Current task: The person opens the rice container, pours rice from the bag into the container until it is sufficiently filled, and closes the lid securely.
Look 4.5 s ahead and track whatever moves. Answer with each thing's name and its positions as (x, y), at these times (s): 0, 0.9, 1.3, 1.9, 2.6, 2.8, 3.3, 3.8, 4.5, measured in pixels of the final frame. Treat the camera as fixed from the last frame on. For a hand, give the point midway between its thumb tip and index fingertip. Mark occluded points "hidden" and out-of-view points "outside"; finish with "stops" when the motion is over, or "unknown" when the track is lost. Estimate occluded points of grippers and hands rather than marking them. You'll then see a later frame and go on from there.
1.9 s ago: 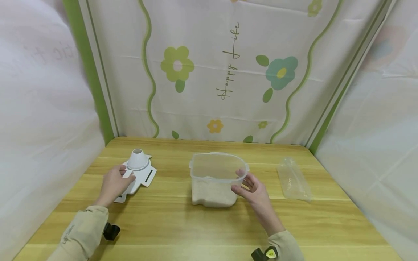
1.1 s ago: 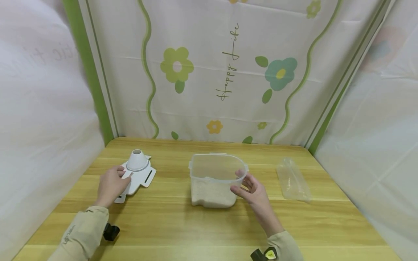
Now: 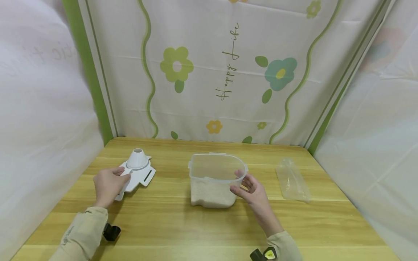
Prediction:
white container lid with spout: (136, 173) (141, 172) (144, 167) (148, 160) (151, 148) (155, 145) (167, 143) (176, 144) (191, 149)
left hand: (124, 173) (130, 170) (133, 166) (136, 159) (138, 148) (141, 145) (151, 142) (159, 141) (175, 145)

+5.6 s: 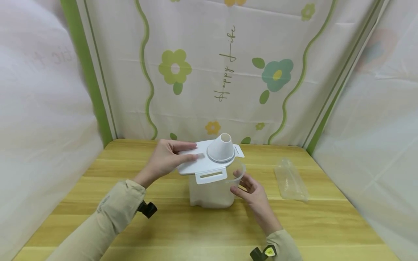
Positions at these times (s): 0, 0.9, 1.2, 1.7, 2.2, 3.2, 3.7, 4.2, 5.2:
white container lid with spout: (210, 159) (221, 165) stops
left hand: (196, 154) (210, 157) (210, 158) (209, 158) (209, 157) (209, 157) (208, 156) (183, 146) (182, 163)

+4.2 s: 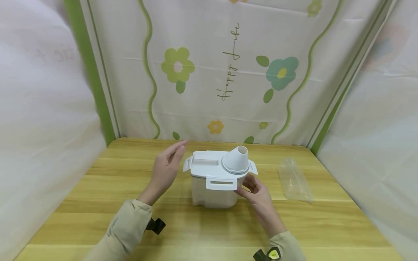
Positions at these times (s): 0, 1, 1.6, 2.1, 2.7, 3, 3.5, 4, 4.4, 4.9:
left hand: (186, 146) (184, 163) (185, 165) (189, 168) (190, 170) stops
right hand: (238, 182) (241, 179) (239, 174) (240, 171) (242, 171) (242, 172) stops

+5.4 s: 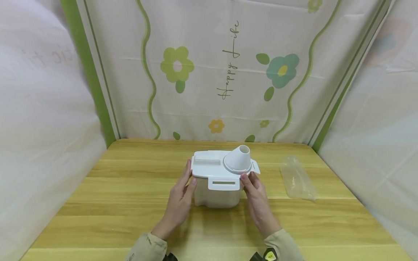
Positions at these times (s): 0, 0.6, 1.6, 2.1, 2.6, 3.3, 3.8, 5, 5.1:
right hand: (245, 172) (244, 172) (245, 171) (244, 171) (244, 171) (243, 172) (258, 165) (254, 171) (254, 172)

